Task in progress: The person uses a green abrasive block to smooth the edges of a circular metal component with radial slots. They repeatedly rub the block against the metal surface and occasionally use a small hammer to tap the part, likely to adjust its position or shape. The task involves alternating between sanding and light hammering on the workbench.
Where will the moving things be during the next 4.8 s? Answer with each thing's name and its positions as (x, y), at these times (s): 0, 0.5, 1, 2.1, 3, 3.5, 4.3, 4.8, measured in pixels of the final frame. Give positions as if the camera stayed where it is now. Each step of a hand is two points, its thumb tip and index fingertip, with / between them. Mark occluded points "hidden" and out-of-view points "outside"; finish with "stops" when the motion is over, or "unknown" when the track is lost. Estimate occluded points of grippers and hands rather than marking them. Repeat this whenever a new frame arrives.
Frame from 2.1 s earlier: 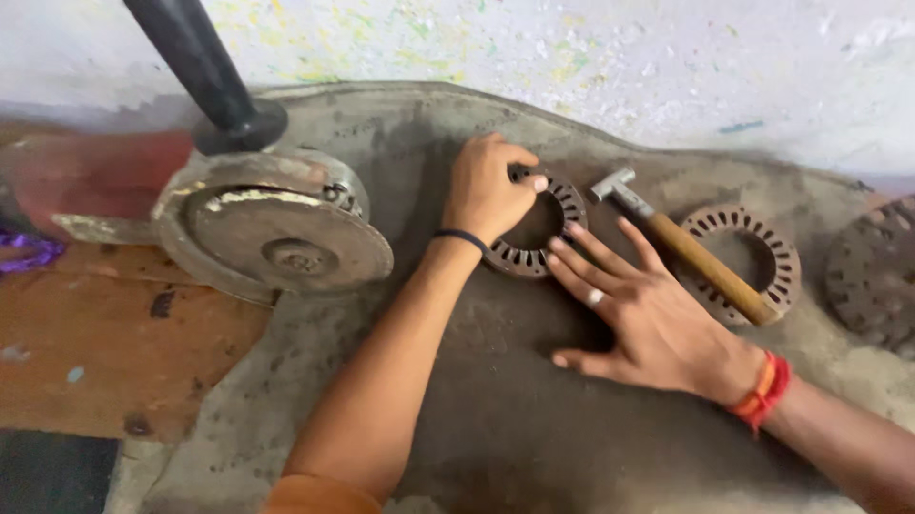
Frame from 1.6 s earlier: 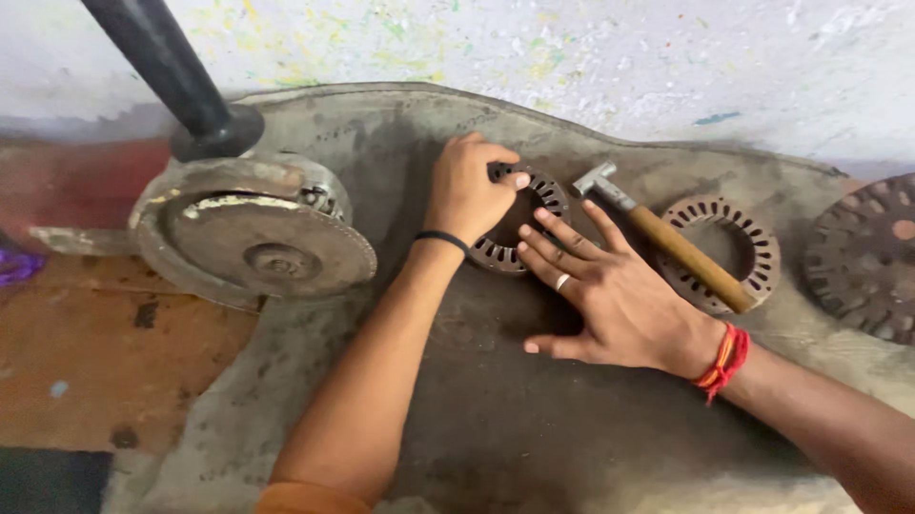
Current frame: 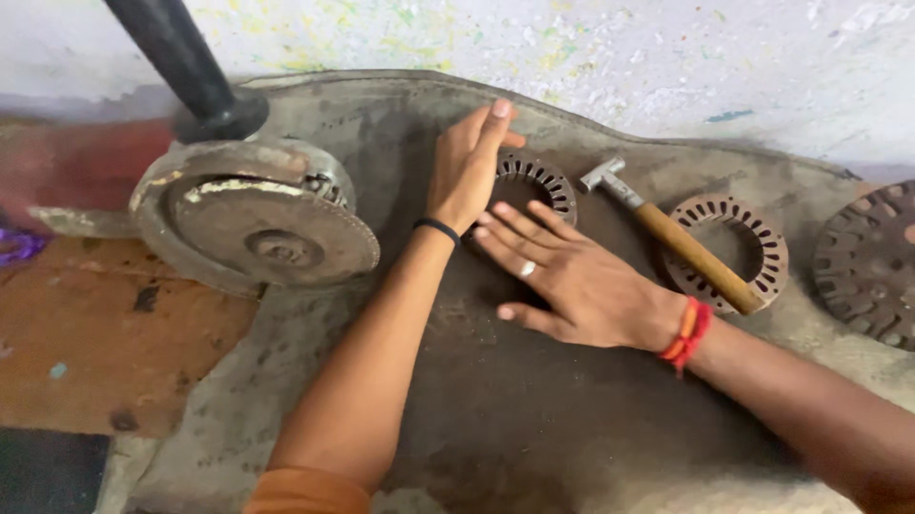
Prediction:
small wooden-handled hammer: (673, 237) (673, 237) (673, 237) (673, 237) (687, 234) (645, 280) (630, 288) (624, 295)
green abrasive block: hidden (501, 237) (504, 230) (531, 279) (571, 299) stops
left hand: (500, 103)/(510, 112) (490, 100)/(511, 113) (470, 94)/(510, 102) (491, 99)/(511, 109) (479, 123)/(482, 85) (477, 106)/(476, 103) (497, 121)/(496, 116) (499, 119)/(499, 118)
right hand: (503, 314)/(480, 233) (510, 317)/(488, 238) (487, 349)/(478, 237) (537, 388)/(542, 320) (673, 254)/(691, 207) (633, 312)/(624, 250) (621, 320)/(595, 252) (625, 323)/(591, 251)

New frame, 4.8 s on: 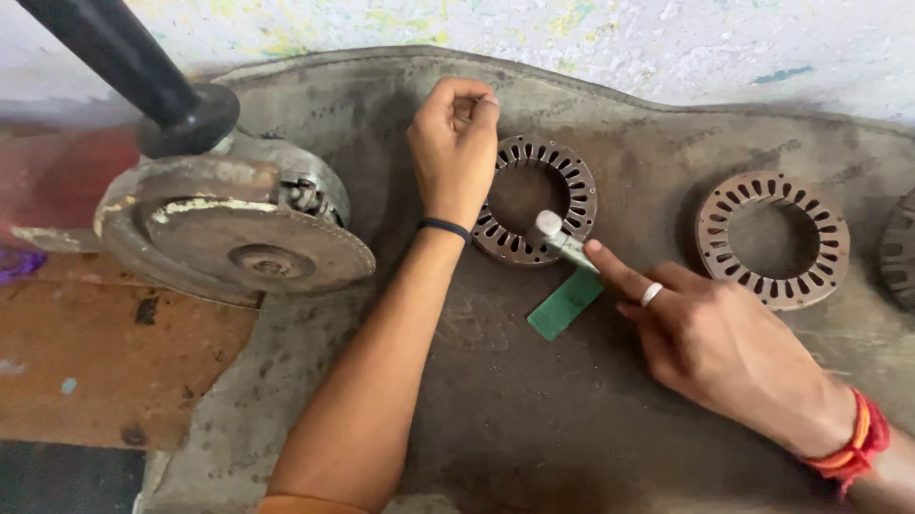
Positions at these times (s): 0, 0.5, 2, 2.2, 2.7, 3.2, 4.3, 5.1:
dark slotted metal stator ring: (532, 200) (532, 200) (532, 194) (553, 165) (649, 175) (629, 183) (427, 89) (383, 95)
small wooden-handled hammer: (626, 291) (599, 293) (669, 292) stops
left hand: (488, 96)/(487, 94) (487, 93)/(486, 92) (544, 151)/(556, 96) (561, 126)/(568, 76) (635, 146)/(674, 111) (654, 179)/(650, 98) (453, 59)/(417, 61) (441, 84)/(341, 19)
right hand: (629, 321)/(591, 242) (610, 322)/(572, 246) (688, 215)/(703, 205) (663, 234)/(683, 182) (686, 212)/(722, 160) (665, 234)/(697, 177) (689, 211)/(696, 179) (674, 221)/(678, 189)

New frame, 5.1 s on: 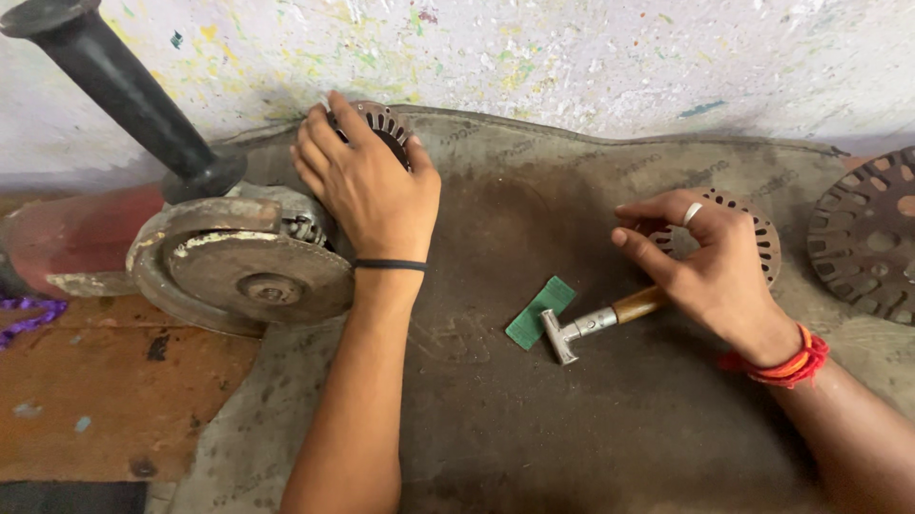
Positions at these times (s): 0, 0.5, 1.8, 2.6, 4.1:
dark slotted metal stator ring: (366, 151) (367, 152) (358, 185) stops
rusty slotted metal stator ring: (716, 244) (716, 244) (716, 244) (706, 242) (588, 231)
small wooden-handled hammer: (631, 308) (631, 308) (648, 304) (658, 336) (658, 336)
left hand: (415, 140)/(328, 94) (417, 147)/(347, 92) (513, 188)/(496, 154) (541, 194)/(537, 182) (545, 195)/(545, 176)
right hand: (623, 241)/(624, 214) (621, 244)/(622, 219) (593, 297)/(593, 283) (648, 276)/(682, 254) (636, 244)/(648, 234)

